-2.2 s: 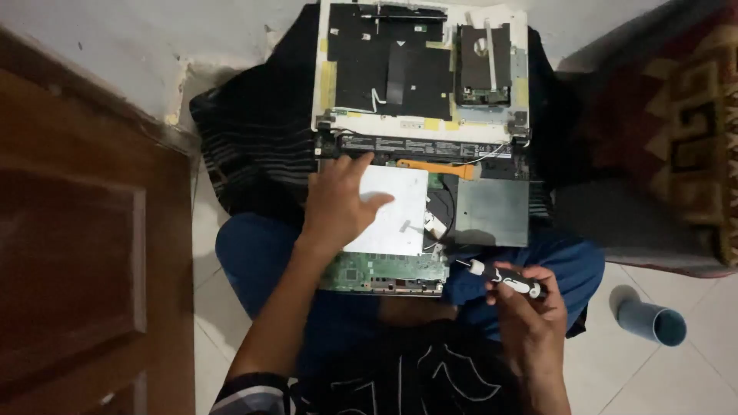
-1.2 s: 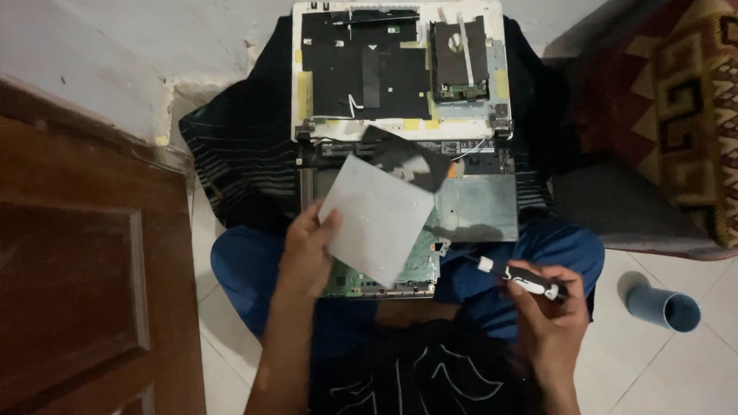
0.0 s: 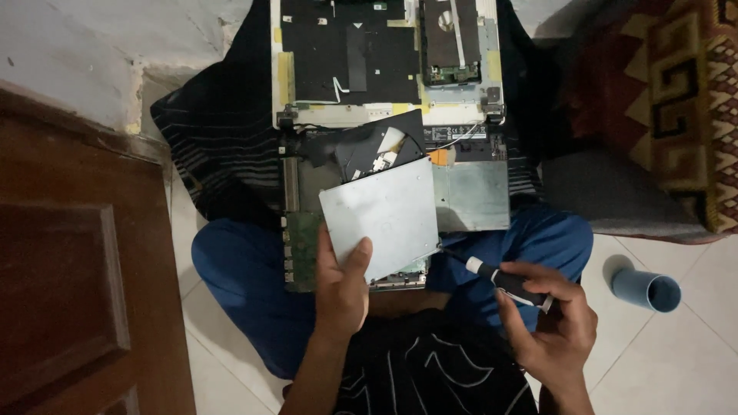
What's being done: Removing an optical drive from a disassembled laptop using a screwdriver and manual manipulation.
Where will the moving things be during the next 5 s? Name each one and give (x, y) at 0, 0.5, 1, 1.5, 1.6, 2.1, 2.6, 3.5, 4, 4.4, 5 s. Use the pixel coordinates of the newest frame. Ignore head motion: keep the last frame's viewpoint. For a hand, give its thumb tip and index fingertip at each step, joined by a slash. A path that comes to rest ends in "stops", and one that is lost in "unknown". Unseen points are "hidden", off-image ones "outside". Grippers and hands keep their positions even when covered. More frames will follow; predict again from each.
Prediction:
silver optical drive: (377, 206) (377, 208) (383, 210) (381, 210) (381, 210) (374, 206) (371, 207) (368, 206) (370, 207) (354, 202) (353, 201)
black and white screwdriver: (507, 282) (506, 283) (503, 283) (499, 282) (493, 282) (489, 275) (484, 273) (481, 273) (482, 273) (478, 275) (478, 269)
left hand: (365, 244)/(347, 209) (364, 246)/(347, 214) (369, 249)/(364, 220) (367, 250)/(364, 222) (366, 248)/(362, 219) (361, 245)/(356, 216) (360, 245)/(358, 222) (357, 245)/(354, 216) (356, 247)/(354, 224) (343, 243)/(332, 217) (342, 242)/(339, 218)
right hand: (496, 293)/(526, 287) (497, 295)/(527, 288) (493, 293)/(520, 286) (483, 295)/(519, 279) (484, 294)/(507, 280) (479, 293)/(512, 258) (475, 288)/(505, 256) (487, 285)/(502, 252) (475, 290)/(502, 254) (473, 292)/(490, 272) (472, 283)/(488, 254)

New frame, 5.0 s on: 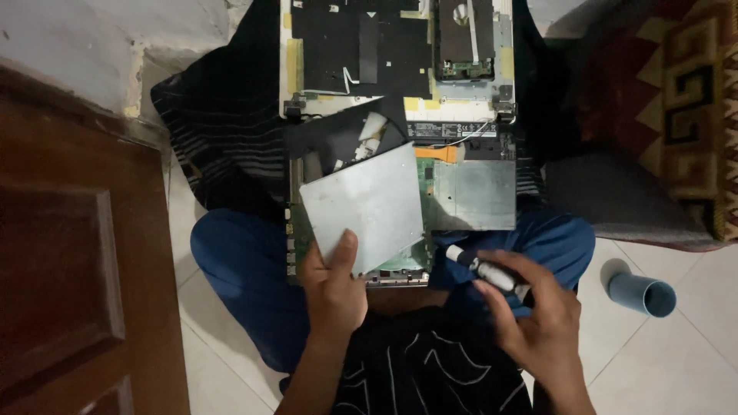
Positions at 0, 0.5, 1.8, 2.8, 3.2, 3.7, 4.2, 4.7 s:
black and white screwdriver: (485, 270) (481, 268) (479, 263) (472, 260) (474, 254) (472, 260) (482, 257) (476, 255)
right hand: (478, 284)/(496, 255) (476, 285)/(482, 257) (472, 282)/(492, 237) (466, 275)/(466, 244) (469, 269)/(492, 235) (461, 273)/(473, 243) (471, 264)/(502, 224) (462, 262)/(492, 238)

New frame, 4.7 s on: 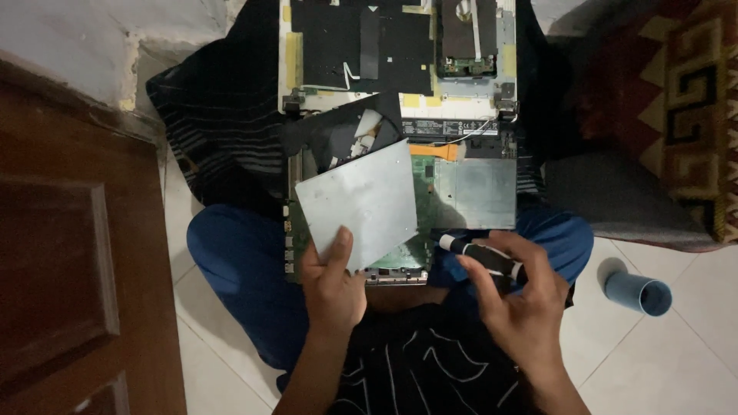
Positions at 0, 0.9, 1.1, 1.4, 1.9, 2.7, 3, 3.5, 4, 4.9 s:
silver optical drive: (354, 193) (348, 191) (349, 193) (349, 192) (348, 194) (347, 191) (348, 191) (330, 177) (372, 192) (369, 202)
black and white screwdriver: (477, 254) (472, 251) (473, 251) (473, 252) (478, 251) (470, 248) (475, 250) (513, 250) (437, 321) (427, 342)
left hand: (345, 237)/(336, 204) (339, 235)/(327, 207) (340, 236)/(330, 206) (339, 235)/(332, 207) (338, 237)/(329, 208) (341, 234)/(331, 203) (340, 235)/(333, 203) (312, 212)/(303, 187) (345, 222)/(326, 186) (344, 233)/(321, 205)
right hand: (464, 261)/(495, 236) (460, 262)/(480, 239) (463, 264)/(491, 237) (462, 262)/(478, 237) (462, 263)/(491, 227) (460, 254)/(479, 247) (464, 247)/(482, 250) (521, 244)/(526, 248) (442, 280)/(450, 240) (422, 299)/(447, 247)

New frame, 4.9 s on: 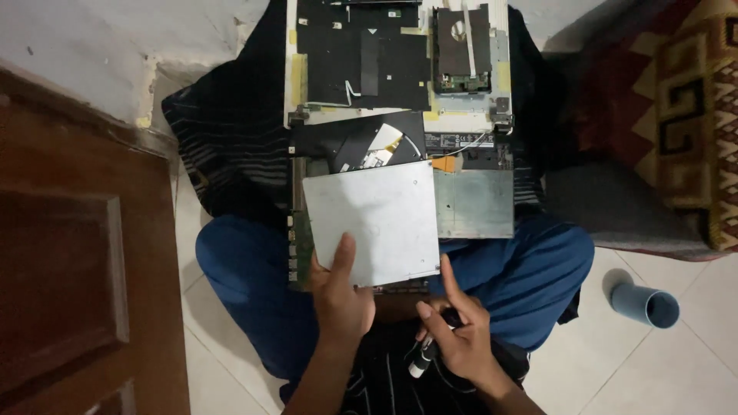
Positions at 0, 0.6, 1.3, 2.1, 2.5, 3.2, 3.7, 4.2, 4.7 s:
silver optical drive: (370, 212) (379, 213) (379, 214) (391, 304) (389, 272) (385, 264) (380, 262) (379, 267) (387, 279)
black and white screwdriver: (428, 349) (431, 346) (430, 349) (483, 334) (470, 334) (457, 332) (471, 330) (450, 337) (473, 332)
left hand: (346, 241)/(325, 216) (355, 238)/(341, 212) (357, 237)/(346, 209) (364, 295)/(365, 279) (338, 276)/(345, 253) (331, 271)/(334, 246) (313, 269)/(316, 240) (336, 273)/(336, 249) (328, 278)/(319, 246)
right hand: (423, 306)/(446, 255) (423, 306)/(449, 255) (418, 309)/(446, 253) (460, 292)/(454, 296) (469, 289)/(470, 313) (459, 285)/(455, 302) (485, 282)/(477, 296) (453, 294)/(449, 301) (484, 304)/(479, 301)

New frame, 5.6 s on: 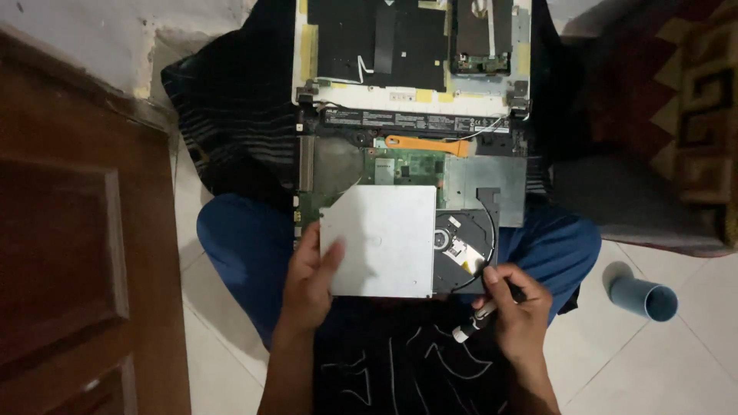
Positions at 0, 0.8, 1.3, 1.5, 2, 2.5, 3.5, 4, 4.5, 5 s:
silver optical drive: (394, 242) (395, 225) (408, 221) (406, 221) (388, 261) (351, 236) (363, 235) (356, 236) (365, 238) (366, 238)
black and white screwdriver: (477, 319) (464, 331) (439, 348) (437, 355) (442, 336) (447, 320) (456, 298) (427, 305) (437, 314) (444, 307)
left hand: (340, 244)/(341, 214) (328, 236)/(331, 207) (345, 235)/(352, 213) (344, 232)/(352, 209) (319, 232)/(310, 212) (243, 250)/(311, 167) (289, 240)/(330, 162) (282, 267)/(325, 168) (344, 254)/(321, 168) (346, 258)/(319, 171)
right hand: (488, 270)/(482, 283) (484, 274)/(467, 304) (438, 298)/(435, 271) (438, 308)/(438, 270) (452, 346)/(496, 360) (401, 329)/(422, 286) (414, 295)/(434, 266) (380, 322)/(411, 243) (413, 300)/(414, 271) (426, 295)/(423, 265)

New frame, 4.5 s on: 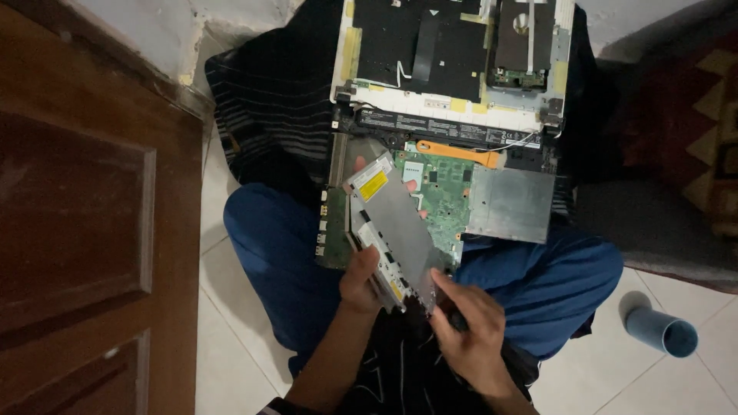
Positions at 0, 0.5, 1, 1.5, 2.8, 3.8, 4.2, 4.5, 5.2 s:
silver optical drive: (393, 237) (394, 237) (390, 237) (387, 246) (421, 222) (437, 248) (447, 255) (435, 264) (421, 250)
black and white screwdriver: (455, 319) (464, 314) (451, 315) (451, 326) (475, 330) (483, 324) (484, 328) (482, 329) (475, 326)
left hand: (376, 248)/(358, 165) (379, 252)/(355, 167) (390, 249)/(359, 170) (379, 248)/(353, 178) (370, 222)/(326, 173) (417, 249)/(413, 228) (433, 256)/(431, 227) (372, 223)/(442, 208) (385, 215)/(431, 185)
right hand: (433, 304)/(436, 275) (447, 300)/(445, 270) (430, 302)/(428, 274) (411, 324)/(421, 277) (478, 276)/(474, 269) (467, 279)/(468, 290) (471, 277)/(472, 294) (466, 284)/(461, 285) (451, 276)/(452, 297)

